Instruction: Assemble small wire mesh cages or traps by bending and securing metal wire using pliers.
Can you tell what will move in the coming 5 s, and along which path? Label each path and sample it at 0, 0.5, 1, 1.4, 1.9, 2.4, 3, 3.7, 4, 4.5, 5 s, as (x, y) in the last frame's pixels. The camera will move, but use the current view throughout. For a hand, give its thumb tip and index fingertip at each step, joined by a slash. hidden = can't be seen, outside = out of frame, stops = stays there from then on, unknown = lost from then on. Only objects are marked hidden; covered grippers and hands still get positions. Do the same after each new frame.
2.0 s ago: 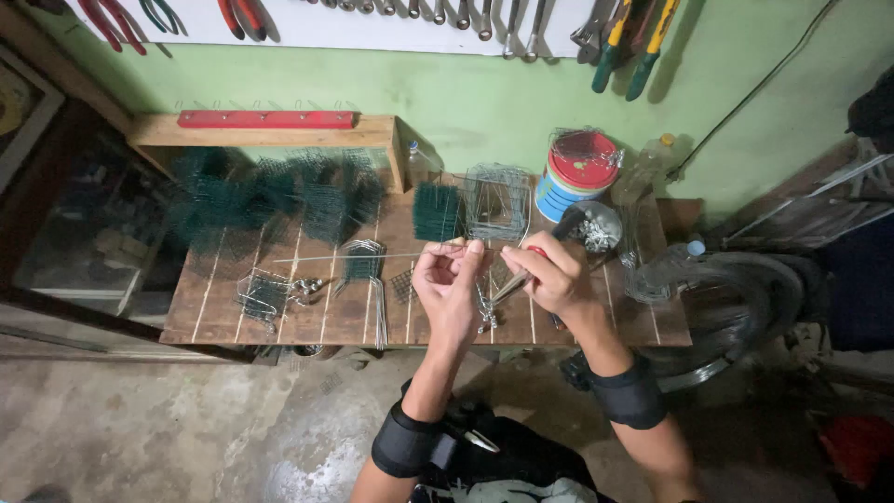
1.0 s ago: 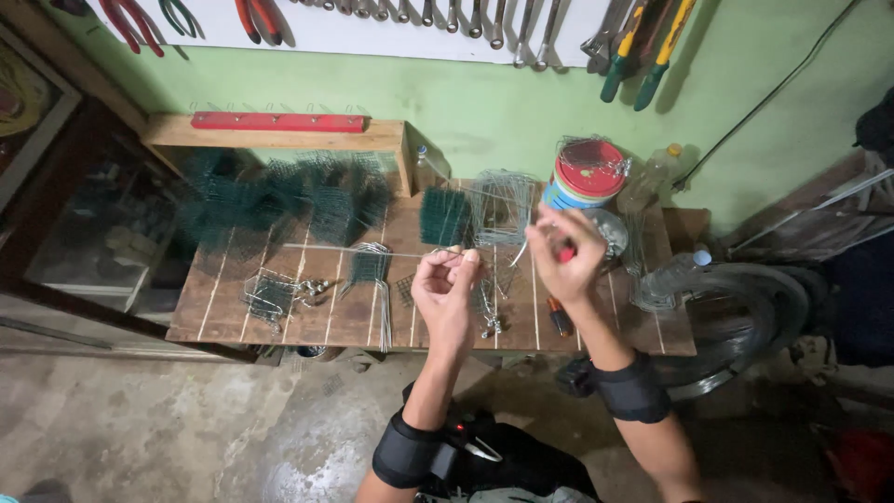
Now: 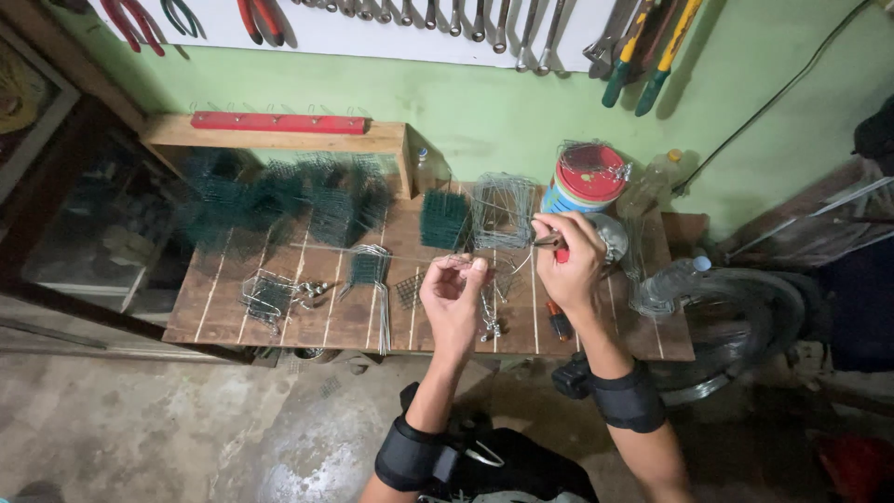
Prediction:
red-handled needle-nose pliers: (556, 245) (543, 277) (538, 287) (538, 280) (534, 282) (544, 288) (543, 273) (548, 260) stops
bent wire frame with mesh panel: (472, 249) (479, 228) (482, 230) (479, 231) (478, 235) (475, 238) (476, 240) (479, 251) (482, 244) (482, 248) (489, 254)
left hand: (479, 265)/(469, 261) (483, 267)/(470, 242) (496, 267)/(473, 231) (495, 265)/(470, 231) (489, 264)/(476, 244) (491, 267)/(482, 252) (492, 269)/(482, 254) (502, 274)/(489, 267) (502, 268)/(487, 257) (502, 274)/(482, 242) (505, 280)/(496, 254)
right hand: (536, 224)/(541, 216) (527, 256)/(525, 253) (522, 267)/(519, 260) (513, 266)/(517, 257) (510, 267)/(512, 260) (510, 268)/(534, 267) (507, 275)/(539, 260) (520, 274)/(537, 259) (553, 259)/(544, 251) (519, 280)/(534, 254) (521, 286)/(533, 257)

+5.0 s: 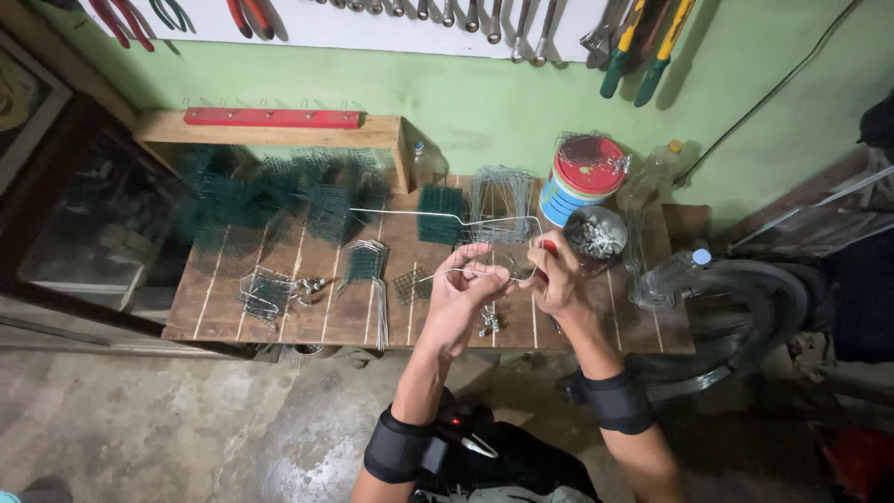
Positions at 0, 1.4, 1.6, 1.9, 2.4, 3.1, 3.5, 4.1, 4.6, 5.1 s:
red-handled needle-nose pliers: (542, 260) (527, 285) (524, 283) (522, 288) (523, 284) (528, 287) (521, 289) (512, 294) (541, 251) (538, 255)
bent wire frame with mesh panel: (483, 249) (471, 246) (469, 248) (470, 254) (468, 254) (473, 257) (467, 259) (466, 254) (475, 245) (476, 244)
left hand: (499, 275)/(490, 248) (494, 267)/(480, 251) (495, 267)/(477, 256) (494, 270)/(475, 266) (495, 270)/(476, 262) (503, 277)/(484, 269) (498, 272)/(476, 272) (493, 268)/(473, 262) (492, 267)/(473, 226) (494, 268)/(474, 231)
right hand: (516, 281)/(529, 251) (520, 277)/(519, 264) (517, 282)/(525, 270) (514, 276)/(499, 280) (522, 279)/(505, 275) (526, 281)/(511, 276) (518, 279)/(522, 265) (518, 280)/(499, 305) (518, 277)/(524, 242) (513, 277)/(529, 255)

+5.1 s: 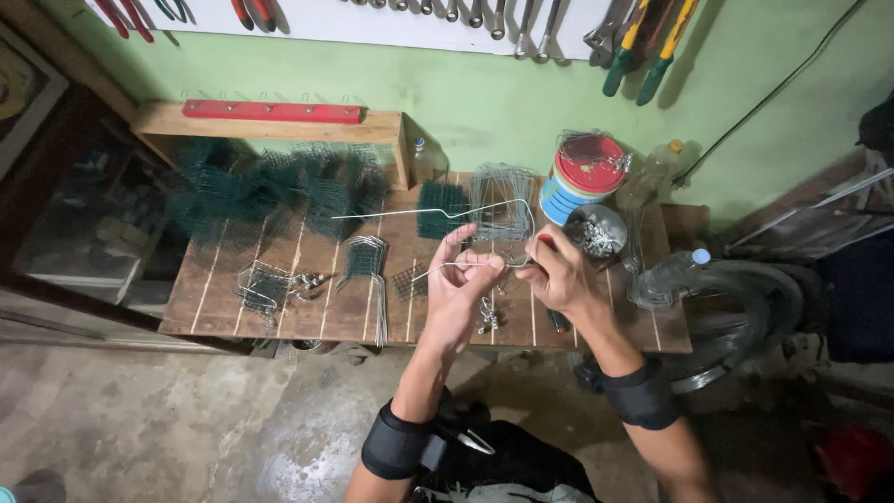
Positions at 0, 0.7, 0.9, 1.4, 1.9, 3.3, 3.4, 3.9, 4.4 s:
red-handled needle-nose pliers: (539, 251) (534, 271) (535, 269) (561, 247) (534, 213) (524, 250) (523, 249) (517, 251) (514, 251)
bent wire frame with mesh panel: (478, 240) (474, 244) (475, 243) (460, 232) (480, 238) (450, 209) (448, 210) (439, 212) (438, 213)
left hand: (496, 264)/(476, 227) (500, 269)/(474, 237) (501, 271)/(477, 237) (476, 266)/(469, 250) (446, 271)/(460, 233) (461, 230)/(455, 209) (456, 224)/(457, 215) (445, 221)/(442, 212) (441, 219)/(439, 208)
right hand: (515, 273)/(531, 251) (516, 275)/(525, 257) (516, 278)/(523, 253) (543, 242)/(547, 241) (506, 208)/(512, 198) (498, 239)/(501, 253) (495, 240)/(497, 256) (493, 240)/(490, 250) (492, 239)/(485, 248)

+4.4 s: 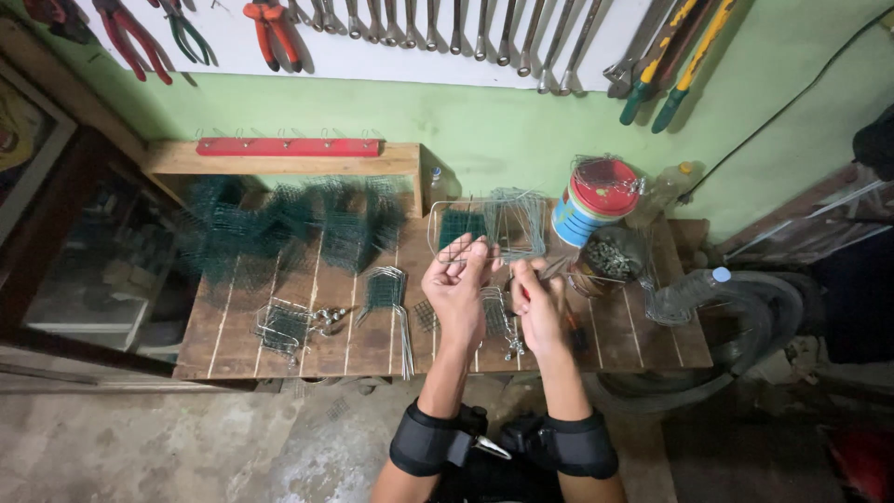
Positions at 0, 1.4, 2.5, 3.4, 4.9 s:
left hand: (476, 248)/(471, 236) (498, 266)/(487, 244) (493, 264)/(477, 259) (481, 263)/(462, 258) (494, 264)/(461, 227)
right hand: (523, 264)/(515, 273) (521, 266)/(516, 270) (521, 266)/(517, 270) (514, 266)/(504, 271) (506, 270)/(509, 259)

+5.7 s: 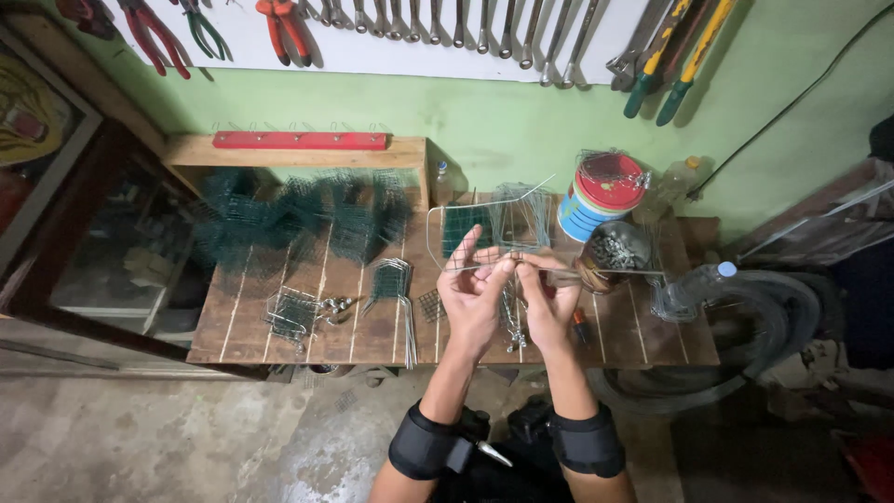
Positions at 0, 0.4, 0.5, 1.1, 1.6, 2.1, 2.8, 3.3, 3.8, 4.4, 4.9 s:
red-handled needle-nose pliers: (553, 281) (558, 270) (558, 269) (564, 266) (559, 265) (562, 266) (562, 270) (556, 271) (552, 276) (554, 263) (551, 251)
bent wire frame with mesh panel: (472, 242) (479, 251) (479, 251) (478, 261) (481, 263) (480, 261) (484, 255) (478, 255) (473, 257) (474, 249) (481, 249)
left hand: (508, 265)/(479, 227) (510, 268)/(495, 240) (510, 269)/(495, 239) (485, 266)/(478, 232) (482, 266)/(483, 243) (478, 268)/(481, 238) (514, 273)/(509, 245) (512, 271)/(506, 248) (505, 266)/(494, 239) (503, 270)/(490, 231) (507, 273)/(500, 235)
right hand: (522, 266)/(517, 258) (527, 264)/(528, 264) (528, 264)/(529, 266) (526, 267)/(529, 272) (524, 267)/(525, 269) (529, 267)/(530, 268) (532, 265)/(529, 265) (527, 267)/(528, 262) (527, 265)/(522, 266) (531, 276)/(544, 250) (527, 280)/(538, 245)

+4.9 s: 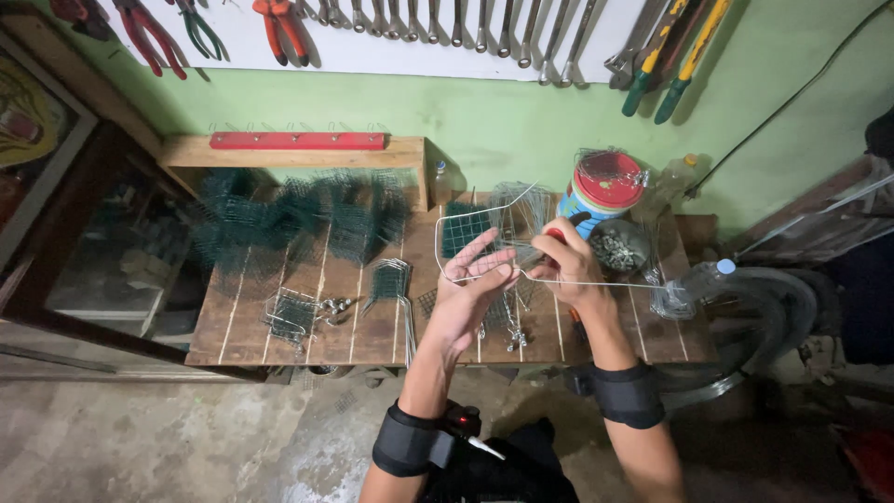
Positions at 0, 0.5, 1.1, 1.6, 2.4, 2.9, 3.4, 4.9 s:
red-handled needle-nose pliers: (548, 247) (544, 259) (531, 286) (519, 309) (555, 250) (554, 255) (547, 279) (529, 302)
bent wire frame with mesh panel: (478, 246) (478, 244) (471, 247) (476, 257) (481, 241) (481, 243) (479, 246) (457, 245)
left hand: (504, 269)/(497, 231) (504, 269)/(498, 233) (505, 268)/(491, 231) (504, 267)/(492, 239) (506, 265)/(489, 223) (506, 269)/(492, 226) (513, 273)/(495, 230) (492, 261)/(473, 230)
right hand: (524, 276)/(535, 241) (524, 269)/(538, 255) (523, 273)/(511, 267) (533, 273)/(512, 314) (528, 276)/(540, 247) (527, 281)/(544, 251) (526, 276)/(544, 269) (516, 291)/(517, 301)

